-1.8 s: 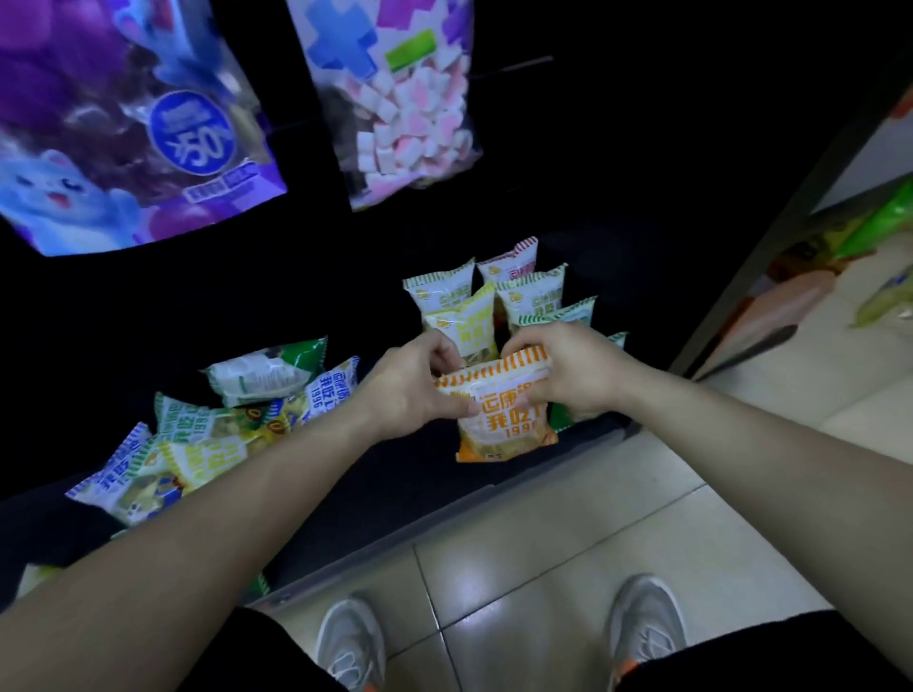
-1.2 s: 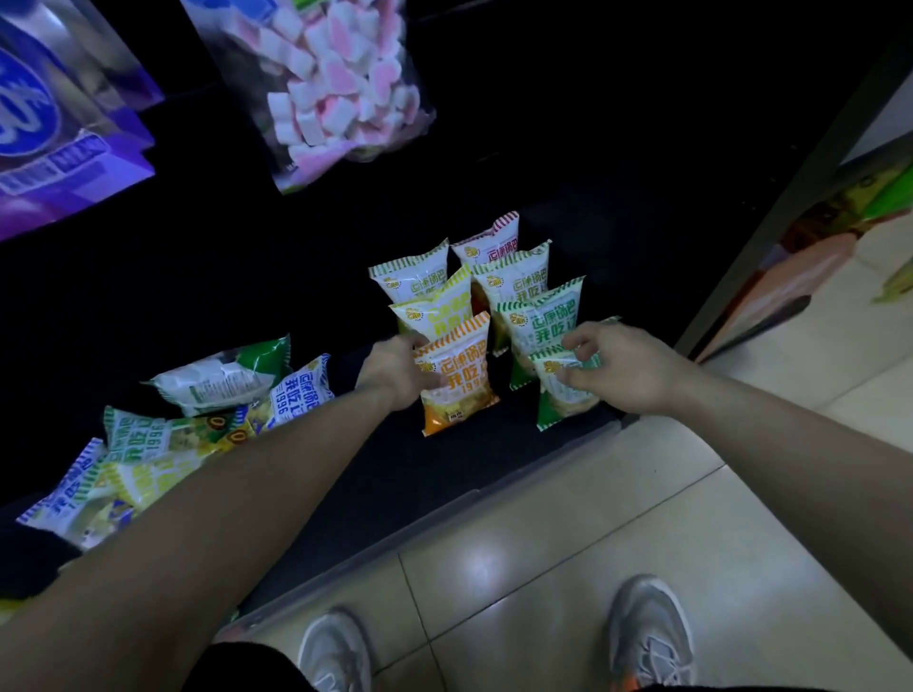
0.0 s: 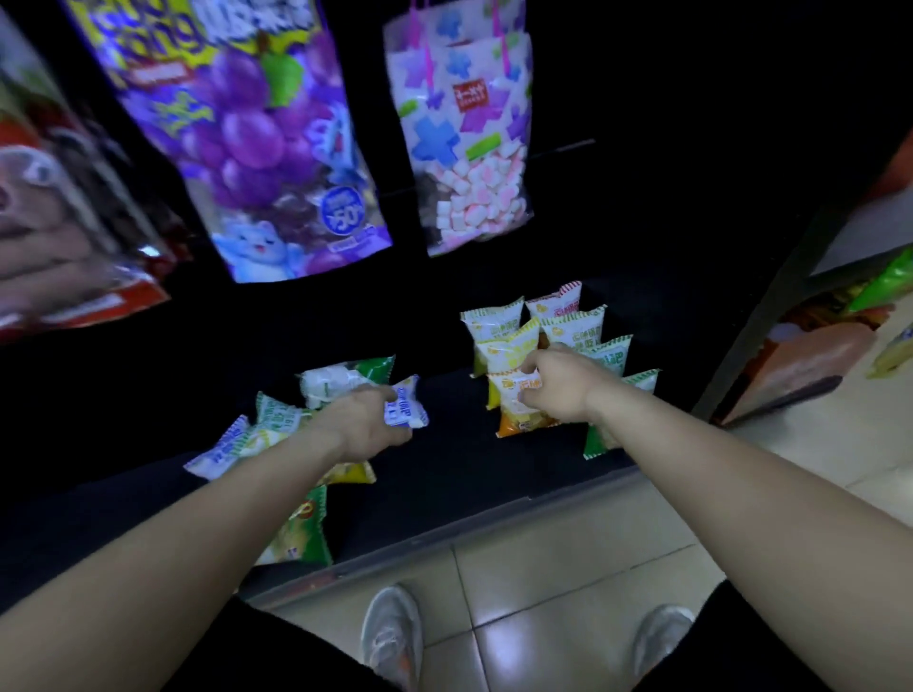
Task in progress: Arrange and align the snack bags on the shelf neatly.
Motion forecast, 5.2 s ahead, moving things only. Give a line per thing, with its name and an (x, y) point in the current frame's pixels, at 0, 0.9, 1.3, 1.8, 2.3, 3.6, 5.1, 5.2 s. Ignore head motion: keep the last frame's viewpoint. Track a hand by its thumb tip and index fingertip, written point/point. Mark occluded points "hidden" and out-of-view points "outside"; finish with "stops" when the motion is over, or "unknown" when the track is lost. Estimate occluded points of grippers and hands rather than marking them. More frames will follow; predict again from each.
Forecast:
green and white snack bag: (345, 378) (331, 382) (335, 388) (361, 378) (395, 415) (460, 425) (455, 426) (455, 419)
left hand: (410, 429)/(391, 389) (279, 442)/(266, 412) (287, 436)/(273, 407) (307, 421)/(289, 383) (385, 418)/(380, 374) (418, 426)/(409, 362) (449, 428)/(440, 394) (452, 415)/(442, 374)
right hand: (518, 391)/(523, 364) (353, 391)/(363, 351) (357, 399)/(363, 368) (379, 384)/(392, 358) (423, 417)/(420, 375) (476, 399)/(467, 382) (477, 444)/(472, 378) (478, 433)/(479, 377)

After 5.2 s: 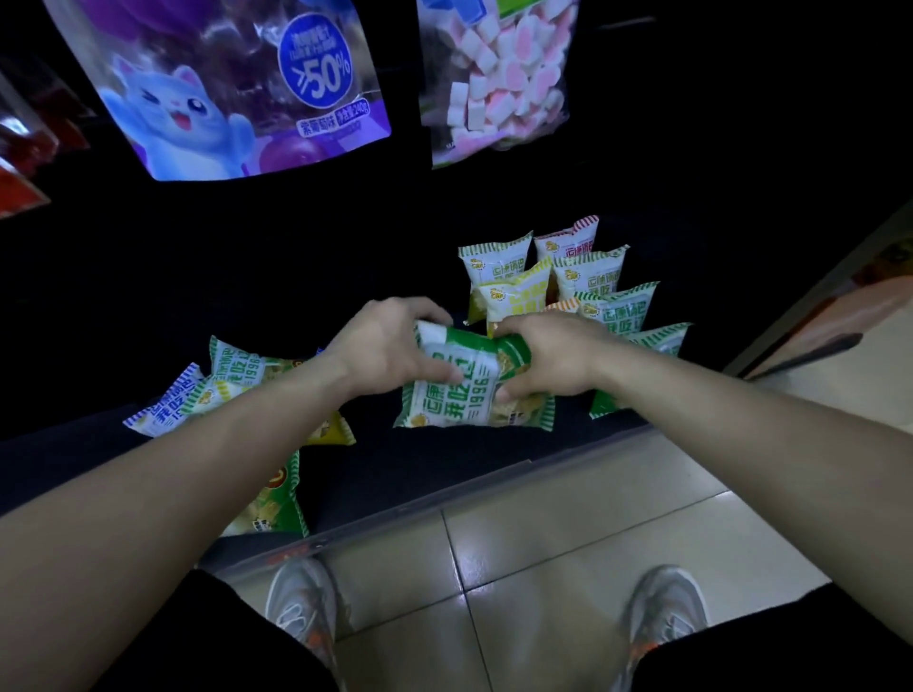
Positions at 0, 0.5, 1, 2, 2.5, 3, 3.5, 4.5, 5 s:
green and white snack bag: (471, 381) (525, 364) (556, 391) (546, 390) stops
blue and white snack bag: (355, 348) (355, 348) (355, 348) (355, 348) (342, 358) (355, 344) (416, 372) (428, 294) (419, 290)
left hand: (466, 376)/(451, 323) (504, 363)/(484, 320) (537, 385)/(520, 345) (366, 389)/(348, 348) (313, 395)/(293, 352) (319, 386)/(298, 339) (403, 374)/(397, 343) (406, 294)/(399, 273) (395, 295)/(364, 274)
right hand: (494, 396)/(492, 328) (589, 323)/(603, 290) (658, 362)/(659, 334) (466, 375)/(463, 338) (376, 361)/(409, 361) (393, 350)/(386, 313) (448, 366)/(424, 319) (497, 341)/(499, 290) (462, 340)/(468, 292)

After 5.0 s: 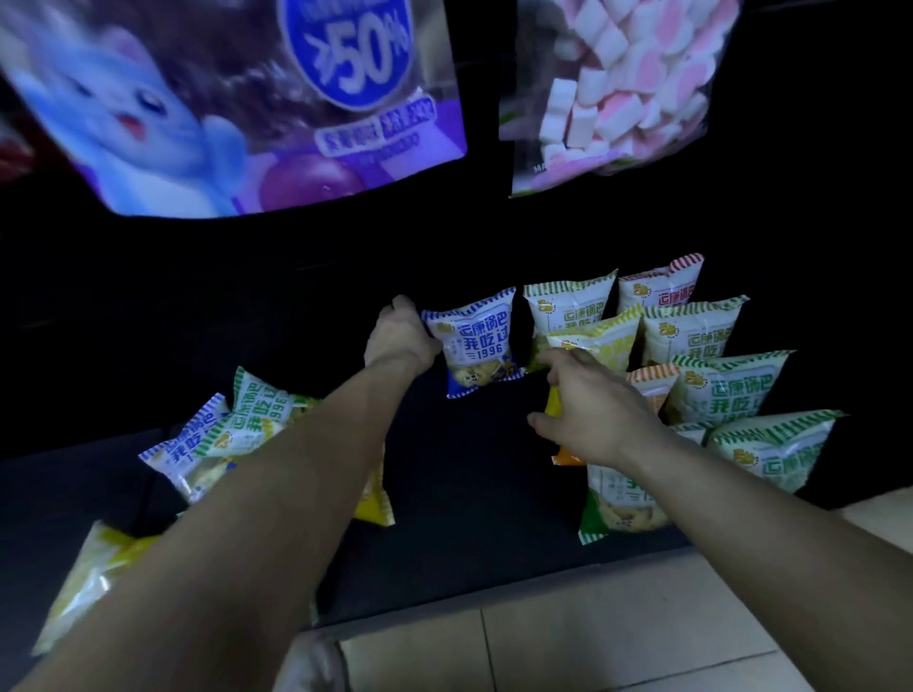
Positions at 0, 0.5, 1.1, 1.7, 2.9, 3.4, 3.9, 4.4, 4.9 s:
yellow and white snack bag: (371, 499) (309, 480) (319, 475) (377, 433) (502, 385) (491, 374) stops
green and white snack bag: (262, 411) (262, 411) (262, 411) (262, 411) (262, 411) (262, 411) (262, 411) (277, 422) (282, 420)
left hand: (443, 340)/(409, 311) (245, 513)/(237, 473) (210, 499)/(209, 466) (317, 463)/(304, 394) (489, 378)/(487, 333) (362, 411)/(355, 359) (145, 501)/(120, 449) (241, 435)/(208, 410) (256, 423)/(250, 383)
right hand: (525, 413)/(536, 349) (390, 499)/(387, 463) (307, 494)/(325, 430) (360, 474)/(391, 396) (589, 431)/(590, 380) (492, 447)/(496, 386) (328, 498)/(333, 435) (298, 502)/(314, 460) (344, 480)/(355, 436)

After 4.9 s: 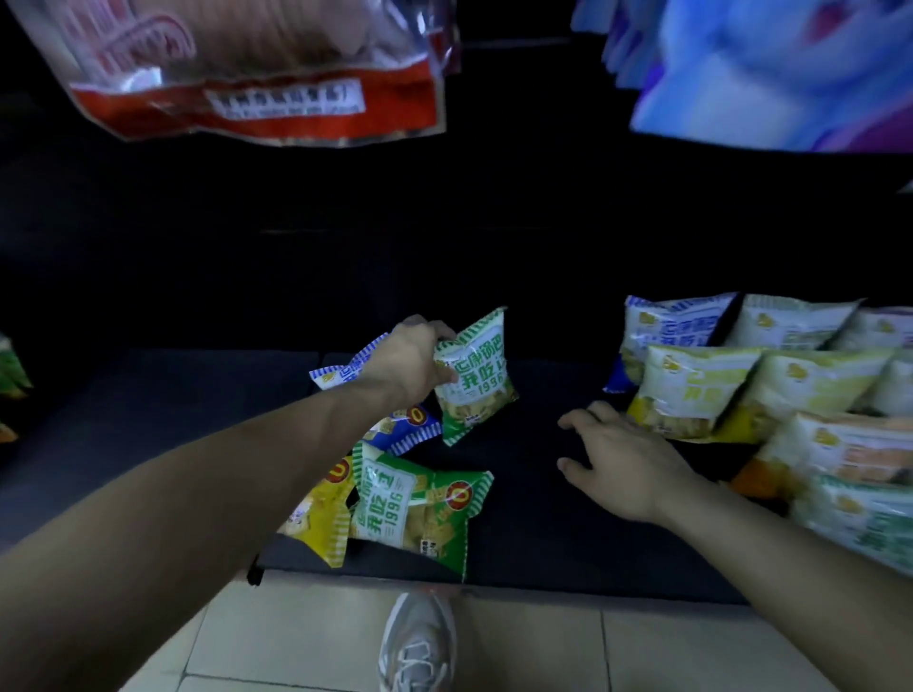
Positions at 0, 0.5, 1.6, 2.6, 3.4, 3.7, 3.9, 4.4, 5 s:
green and white snack bag: (474, 375) (661, 446) (721, 458) (708, 444) stops
green and white snack bag: (415, 508) (415, 508) (415, 508) (405, 517) (717, 509) (810, 559) (771, 547) (758, 555) (762, 549)
left hand: (457, 372)/(452, 331) (653, 444)/(654, 382) (700, 459)/(708, 389) (353, 508)/(347, 433) (653, 553)/(609, 423) (778, 571)/(706, 437) (751, 559)/(708, 446) (732, 549)/(712, 470) (742, 541)/(713, 462)
right hand: (552, 453)/(556, 410) (899, 571)/(879, 505) outside/(895, 503) (410, 523)/(442, 461) (725, 553)/(726, 422) (871, 578)/(877, 459) outside outside outside

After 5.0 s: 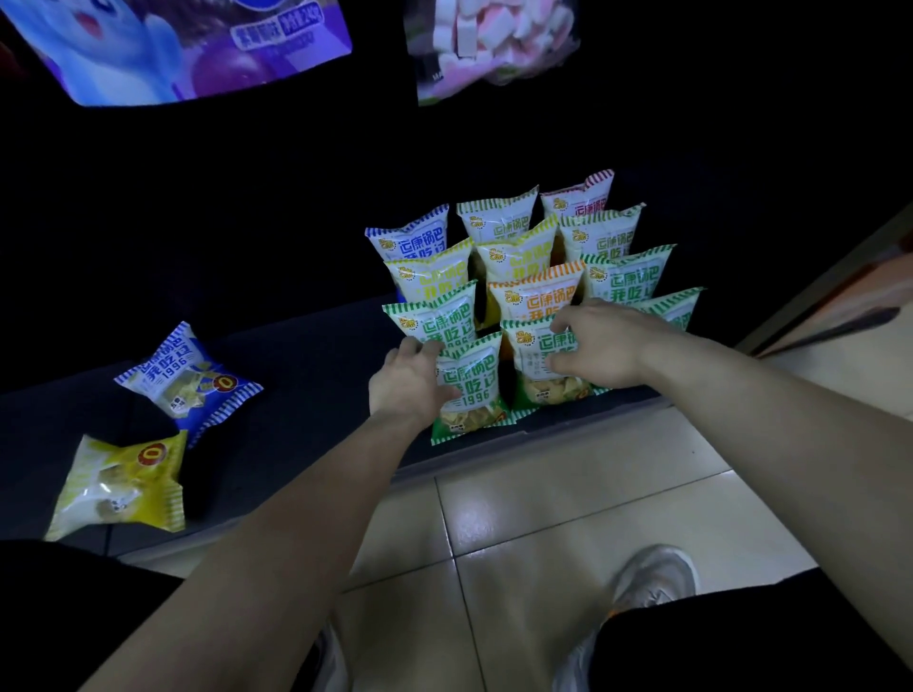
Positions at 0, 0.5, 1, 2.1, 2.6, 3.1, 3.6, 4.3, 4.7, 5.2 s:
green and white snack bag: (468, 388) (443, 399) stops
yellow and white snack bag: (120, 484) (120, 484) (120, 484) (93, 454) (226, 339) (329, 291) (342, 284) (333, 276) stops
blue and white snack bag: (188, 382) (188, 382) (188, 382) (188, 382) (188, 382) (188, 382) (188, 382) (199, 383) (201, 384) (206, 394)
left hand: (459, 388)/(436, 340) (366, 387)/(344, 333) outside (18, 516)/outside (203, 376)/(164, 334) (316, 308)/(294, 264) (325, 297)/(303, 253) (125, 405)/(98, 367) (37, 455)/(11, 426) (49, 464)/(26, 432)
right hand: (540, 355)/(549, 317) (443, 371)/(459, 335) (171, 462)/(192, 418) (60, 517)/(89, 408) (273, 318)/(295, 257) (419, 277)/(432, 241) (390, 311)/(398, 275) (224, 345)/(233, 308) (159, 390)/(195, 364) (171, 430)/(208, 388)

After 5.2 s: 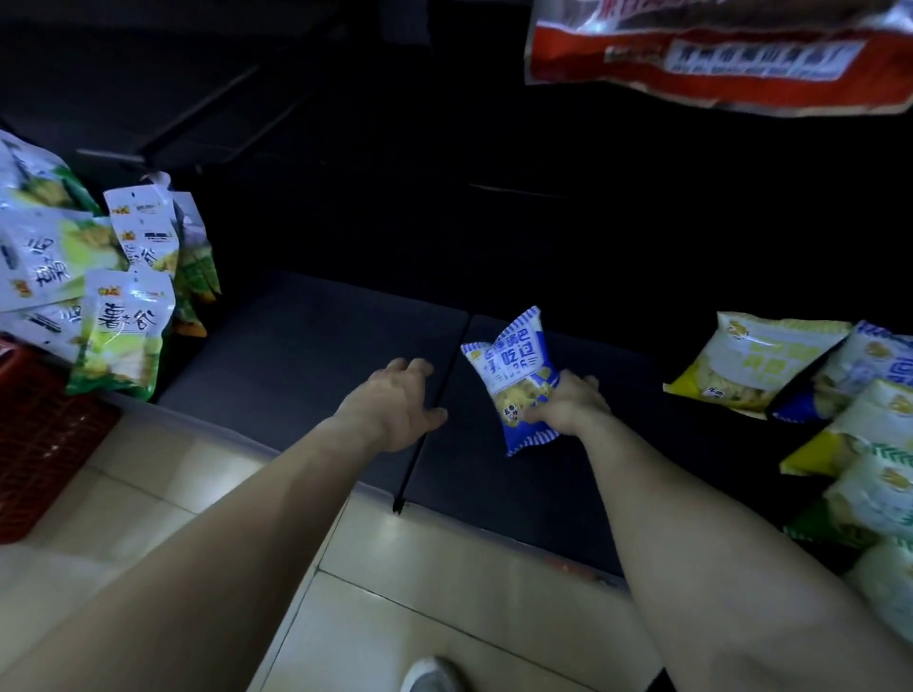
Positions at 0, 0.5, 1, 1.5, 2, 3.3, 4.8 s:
green and white snack bag: (885, 578) (885, 578) (885, 578) (885, 578) (885, 578) outside outside
blue and white snack bag: (516, 380) (593, 354) (714, 406) (760, 417) (773, 420) stops
left hand: (445, 408)/(427, 360) (597, 381)/(547, 298) (731, 413)/(734, 369) (774, 415)/(777, 375) (785, 418)/(794, 357) outside outside
right hand: (517, 419)/(551, 389) (639, 432)/(656, 369) outside outside outside outside outside

